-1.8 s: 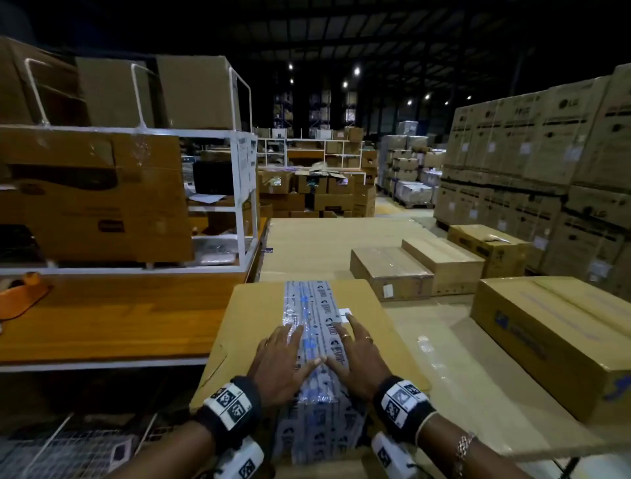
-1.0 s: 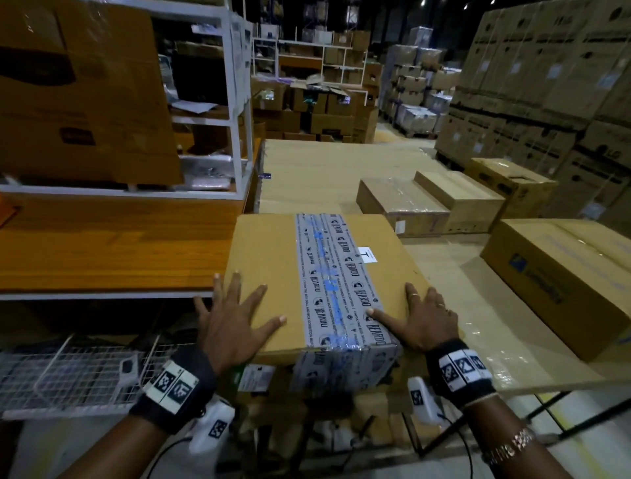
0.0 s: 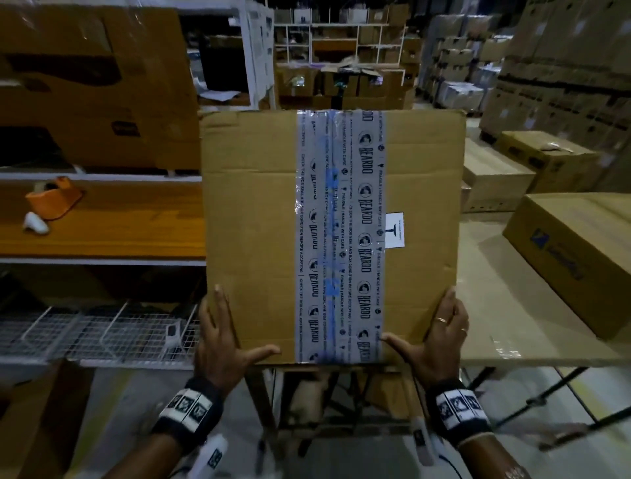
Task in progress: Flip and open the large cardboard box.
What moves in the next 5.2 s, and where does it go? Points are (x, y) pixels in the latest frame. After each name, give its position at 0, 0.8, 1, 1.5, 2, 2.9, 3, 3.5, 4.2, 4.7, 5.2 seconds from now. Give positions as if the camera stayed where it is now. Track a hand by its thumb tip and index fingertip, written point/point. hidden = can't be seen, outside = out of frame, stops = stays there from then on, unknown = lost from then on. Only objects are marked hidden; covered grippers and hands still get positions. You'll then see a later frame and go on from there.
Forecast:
large cardboard box with printed tape: (331, 237) (331, 235) (330, 234) (327, 235) (329, 198) (332, 278) (332, 277) (333, 279) (316, 275) (341, 269) (353, 261)
left hand: (280, 348)/(222, 287) (246, 222)/(216, 171) (244, 157)/(224, 112) (233, 128)/(219, 123) (239, 167)/(220, 135) (248, 359)/(251, 315) (253, 367)/(257, 325) (272, 319)/(275, 272) (355, 235)/(382, 207) (413, 249)/(436, 233) (419, 250)/(424, 243)
right hand: (382, 334)/(453, 290) (397, 229)/(477, 176) (416, 152)/(453, 117) (420, 128)/(438, 119) (424, 173)/(452, 133) (408, 358)/(424, 306) (404, 366)/(421, 316) (341, 338)/(343, 313) (381, 275)/(420, 232) (439, 268)/(460, 239) (428, 266)/(438, 252)

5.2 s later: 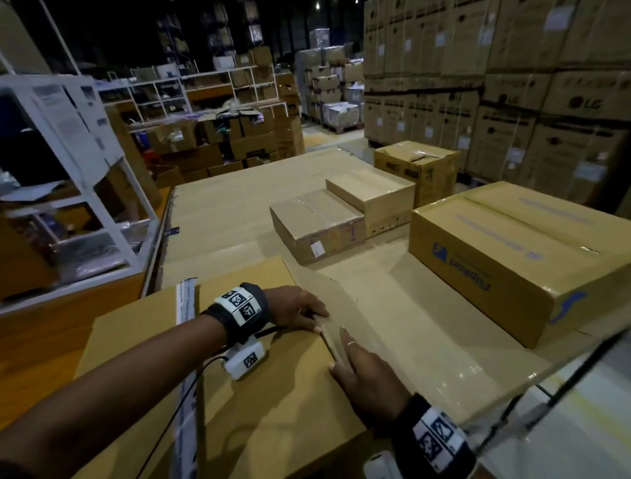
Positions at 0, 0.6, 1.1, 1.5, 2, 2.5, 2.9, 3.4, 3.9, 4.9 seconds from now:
large cardboard box with printed tape: (242, 380) (238, 386) (194, 413) (137, 441) (99, 475) outside (138, 456) (145, 449) (158, 439) outside
left hand: (321, 329)/(327, 312) (306, 321)/(307, 293) outside/(218, 406) outside/(58, 472) outside outside outside outside/(18, 469) (47, 477)/(34, 440) (61, 474)/(27, 380)
right hand: (330, 360)/(340, 329) (322, 351)/(320, 306) (248, 428)/(220, 377) (174, 458)/(153, 402) (23, 458)/outside outside (42, 459)/(35, 455) (57, 441)/(49, 422) (114, 445)/(109, 426) (194, 422)/(146, 350)

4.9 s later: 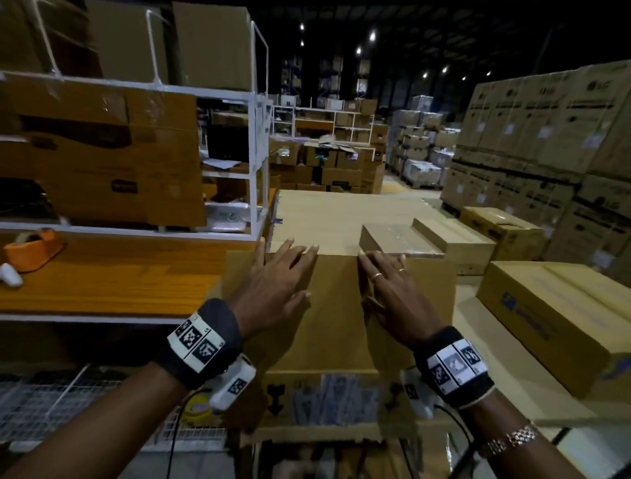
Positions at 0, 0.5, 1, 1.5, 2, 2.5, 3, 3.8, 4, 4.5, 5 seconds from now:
large cardboard box with printed tape: (335, 331) (357, 390) (339, 371) (328, 351) (330, 351) (330, 351) (308, 349) (316, 320) (314, 305) (316, 289) (314, 320)
left hand: (312, 292)/(314, 243) outside/(330, 446) outside/(314, 436) (309, 377)/(302, 382) (293, 377)/(294, 382) (265, 374)/(263, 380) (295, 287)/(292, 278) (306, 313)/(297, 308) (304, 296)/(302, 261) (299, 258)/(298, 236) (294, 261)/(298, 255)
right hand: (365, 302)/(364, 251) (429, 464)/(414, 438) (377, 478)/(369, 433) (326, 379)/(320, 370) (343, 378)/(336, 372) (388, 374)/(384, 375) (341, 278)/(349, 275) (317, 315)/(328, 298) (319, 291)/(332, 256) (314, 255)/(319, 228) (317, 274)/(308, 257)

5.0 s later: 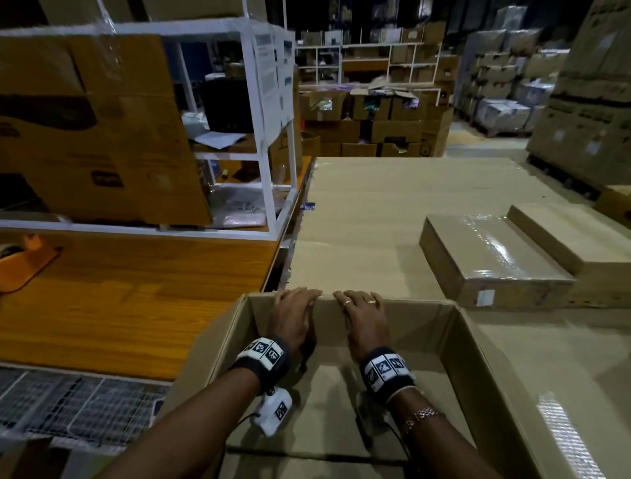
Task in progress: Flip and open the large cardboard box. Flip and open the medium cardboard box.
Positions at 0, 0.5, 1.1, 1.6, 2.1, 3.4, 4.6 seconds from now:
large cardboard box with printed tape: (345, 395) (345, 403) (349, 427) (349, 427) (352, 439) outside outside
left hand: (313, 306)/(320, 293) (301, 310)/(306, 295) (310, 308)/(306, 290) outside outside unknown
right hand: (350, 325)/(337, 297) (395, 303)/(392, 300) (384, 333)/(400, 299) outside outside unknown

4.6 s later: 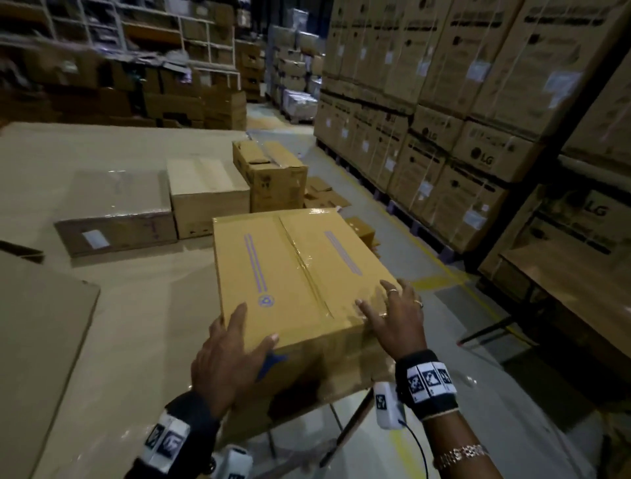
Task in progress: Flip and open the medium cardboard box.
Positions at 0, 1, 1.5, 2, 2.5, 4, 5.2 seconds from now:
medium Flipkart cardboard box: (306, 306) (275, 303) (288, 278) (289, 275) (296, 286) (300, 326) (286, 335)
left hand: (274, 333)/(243, 303) (246, 343)/(202, 309) (256, 437)/(155, 393) (216, 421)/(168, 381) (213, 357)/(128, 317) (240, 441)/(177, 358) (265, 391)/(257, 344)
right hand: (359, 299)/(381, 286) (332, 308)/(342, 272) (366, 382)/(404, 312) (346, 380)/(377, 337) (365, 321)/(392, 280) (402, 357)/(429, 307) (316, 395)/(307, 360)

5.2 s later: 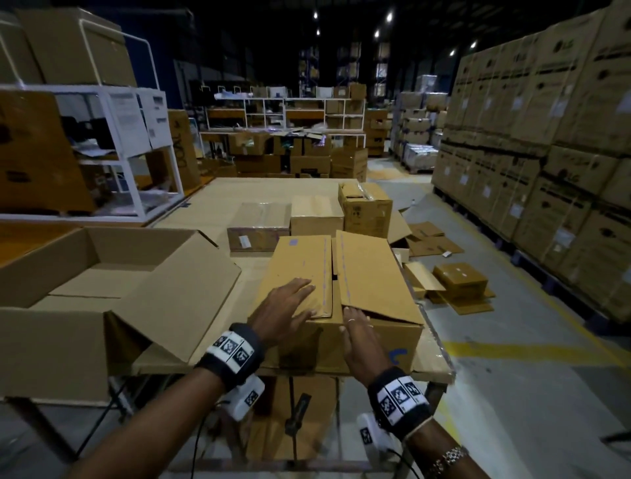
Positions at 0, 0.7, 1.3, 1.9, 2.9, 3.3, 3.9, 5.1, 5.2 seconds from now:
medium Flipkart cardboard box: (340, 301) (344, 307) (334, 303) (350, 296) (338, 290) (338, 290) (329, 280) (324, 288) (325, 289)
left hand: (313, 311)/(314, 285) (399, 273)/(412, 261) (405, 275)/(410, 273) (396, 263)/(402, 266) (342, 314)/(329, 287) (318, 309)/(305, 279) (301, 307)/(291, 277) (271, 295)/(252, 281) (269, 294)/(255, 282)
right hand: (345, 327)/(346, 309) (414, 308)/(416, 289) (418, 300)/(419, 291) (403, 280)/(417, 278) (355, 296)/(345, 277) (347, 286)/(330, 272) (331, 271)/(317, 252) (273, 275)/(263, 271) (276, 275)/(266, 273)

